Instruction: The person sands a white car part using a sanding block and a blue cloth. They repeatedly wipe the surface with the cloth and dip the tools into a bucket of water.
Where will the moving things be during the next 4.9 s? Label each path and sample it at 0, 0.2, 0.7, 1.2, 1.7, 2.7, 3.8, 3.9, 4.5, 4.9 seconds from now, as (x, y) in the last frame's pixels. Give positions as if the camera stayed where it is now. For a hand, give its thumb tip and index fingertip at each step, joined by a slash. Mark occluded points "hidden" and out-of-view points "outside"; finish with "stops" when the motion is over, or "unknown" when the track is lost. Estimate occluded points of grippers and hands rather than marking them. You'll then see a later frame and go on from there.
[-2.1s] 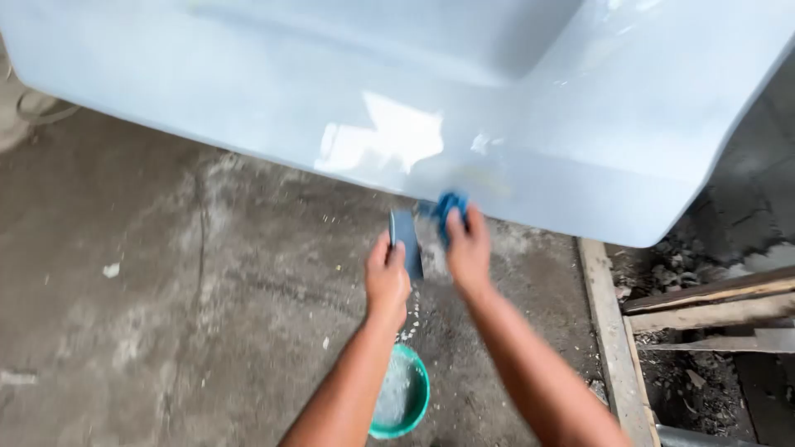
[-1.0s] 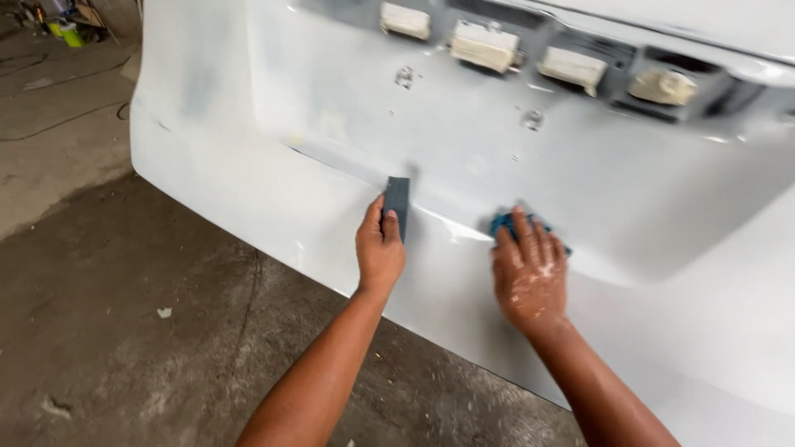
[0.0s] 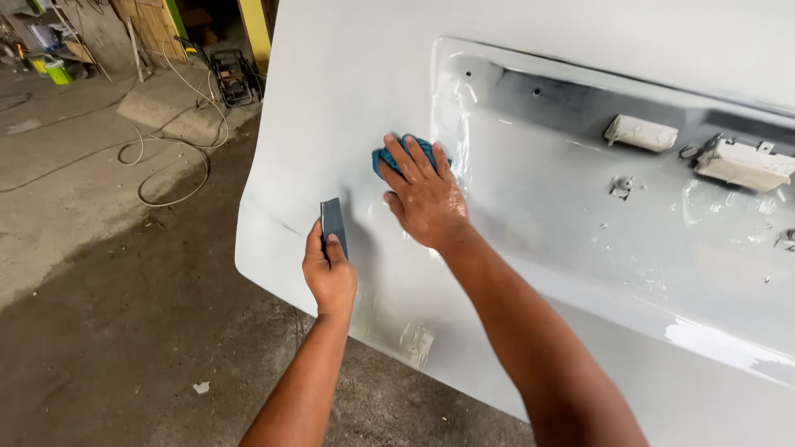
dark gray sanding block: (333, 228) (338, 191) (398, 192) (399, 187) (394, 212) (370, 201) (416, 256) (378, 222) (377, 181) (407, 130)
blue cloth: (409, 159) (385, 229) (443, 86) (455, 34) (457, 51) (463, 83) (465, 91) (465, 96) (472, 93) (564, 48)
left hand: (331, 237)/(325, 217) (337, 203)/(330, 183) (395, 209)/(409, 186) (401, 220)/(409, 190) (398, 248)/(404, 210) (376, 242)/(386, 203) (421, 293)/(419, 244) (412, 283)/(407, 237) (419, 237)/(402, 191) (434, 185)/(423, 141)
right hand: (386, 204)/(375, 171) (388, 241)/(369, 224) (425, 127)/(417, 98) (427, 87)/(438, 51) unknown

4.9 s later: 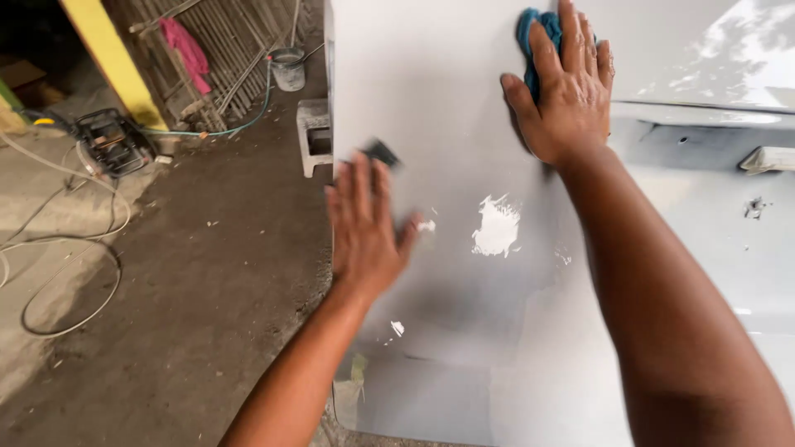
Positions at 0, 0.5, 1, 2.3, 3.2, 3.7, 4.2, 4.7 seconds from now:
dark gray sanding block: (368, 166) (469, 175) (491, 177) outside outside outside outside outside
blue cloth: (544, 47) (577, 45) (574, 47) outside outside outside outside outside
left hand: (423, 225)/(389, 174) (484, 225)/(482, 155) (474, 240)/(506, 172) (430, 72)/outside outside outside outside outside
right hand: (502, 93)/(520, 40) (544, 66)/(567, 27) (550, 71)/(575, 31) outside outside outside outside outside

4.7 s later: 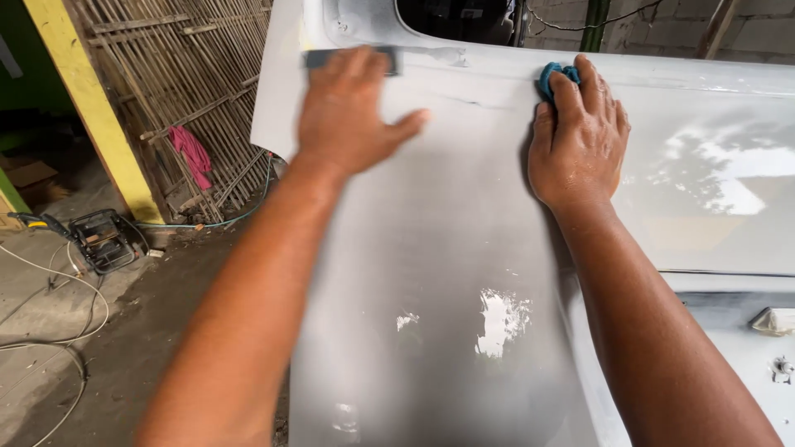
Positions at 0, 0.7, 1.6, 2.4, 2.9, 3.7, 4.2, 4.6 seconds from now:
dark gray sanding block: (352, 62) (477, 101) (391, 66) (282, 86) (278, 96) (373, 170) (361, 124) (342, 127)
blue cloth: (559, 82) (561, 91) (562, 84) (562, 84) (568, 93) (574, 94) (469, 120) (475, 112)
left hand: (432, 123)/(390, 63) (513, 168)/(483, 102) (444, 127)/(414, 76) (376, 143)/(331, 84) (365, 138)/(308, 86) (410, 250)/(384, 164) (428, 199)/(390, 128) (402, 207)/(375, 138)
right hand: (543, 111)/(551, 82) (549, 114)/(557, 85) (550, 111)/(559, 84) (555, 114)/(563, 86) (560, 119)/(569, 90) (560, 122)/(572, 91) (466, 148)/(468, 116) (464, 143)/(462, 114)

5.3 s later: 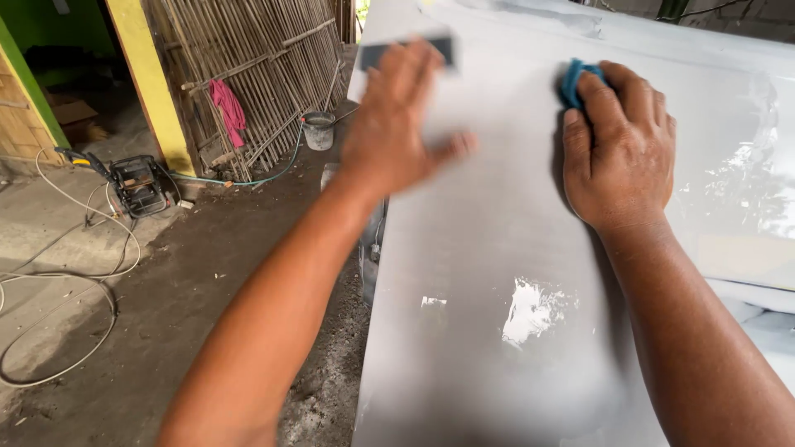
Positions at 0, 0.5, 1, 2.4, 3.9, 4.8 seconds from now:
dark gray sanding block: (406, 55) (498, 106) (469, 192) (424, 338) (449, 369) (368, 386)
blue cloth: (584, 83) (595, 78) (586, 80) (578, 161) (617, 172) (605, 289)
left hand: (467, 120)/(414, 44) (529, 192)/(505, 90) (492, 304)/(486, 197) (434, 423)/(440, 348) outside/(455, 380) outside/(395, 392)
right hand: (574, 120)/(580, 89) (591, 107)/(604, 74) (578, 112)/(592, 64) (557, 206)/(555, 168) (602, 203)/(612, 164) (572, 318)/(589, 275)

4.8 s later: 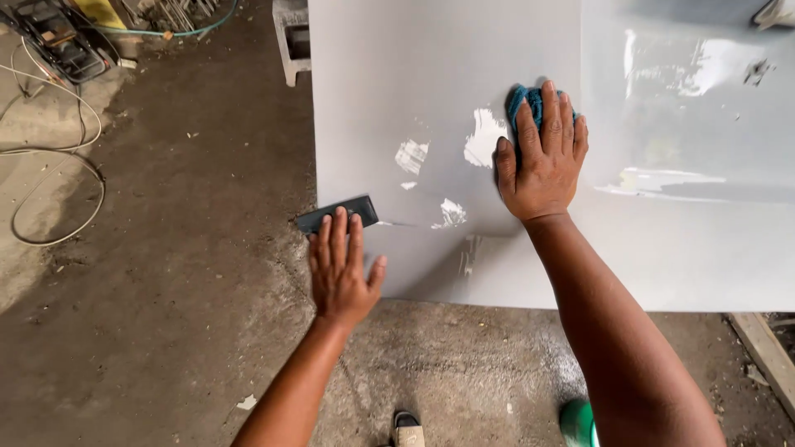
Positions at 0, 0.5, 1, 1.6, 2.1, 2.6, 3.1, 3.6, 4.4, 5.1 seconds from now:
dark gray sanding block: (337, 216) (393, 252) (464, 285) (373, 300) (358, 290) (353, 276) (337, 270) (347, 290) (466, 255) (449, 293)
blue cloth: (534, 110) (524, 125) (522, 128) (526, 131) (525, 129) (527, 126) (471, 158) (478, 163) (567, 200) (575, 193)
left hand: (386, 264)/(360, 220) (419, 286)/(398, 240) (457, 322)/(462, 276) (402, 341)/(394, 300) (392, 329)/(378, 289) (390, 323)/(374, 282) (375, 316)/(359, 275) (378, 332)/(370, 290) (493, 304)/(481, 261) (483, 328)/(468, 287)
right hand: (505, 139)/(522, 101) (501, 151)/(519, 113) (499, 154)/(517, 118) (506, 156)/(524, 120) (504, 157)/(521, 122) (501, 156)/(519, 121) (450, 191)/(451, 160) (460, 191)/(461, 159) (554, 225)/(554, 200) (563, 214)/(563, 192)

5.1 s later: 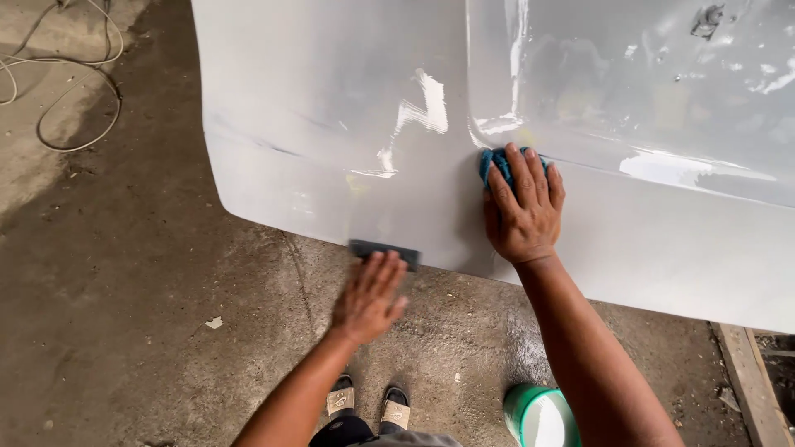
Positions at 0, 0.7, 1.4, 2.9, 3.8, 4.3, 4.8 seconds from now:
dark gray sanding block: (384, 255) (316, 145) (397, 187) (322, 78) (327, 146) (315, 153) (319, 151)
blue cloth: (508, 168) (503, 154) (425, 49) outside outside outside hidden
left hand: (411, 295)/(405, 253) (376, 198)/(339, 154) (402, 230)/(396, 179) (347, 136)/(329, 78) (343, 199)/(336, 151) (329, 208)/(324, 158) (326, 209)/(324, 157)
right hand: (494, 190)/(494, 166) (485, 177)/(484, 150) (418, 71)/(405, 41) (430, 10)/outside (332, 15)/(307, 7) outside unknown

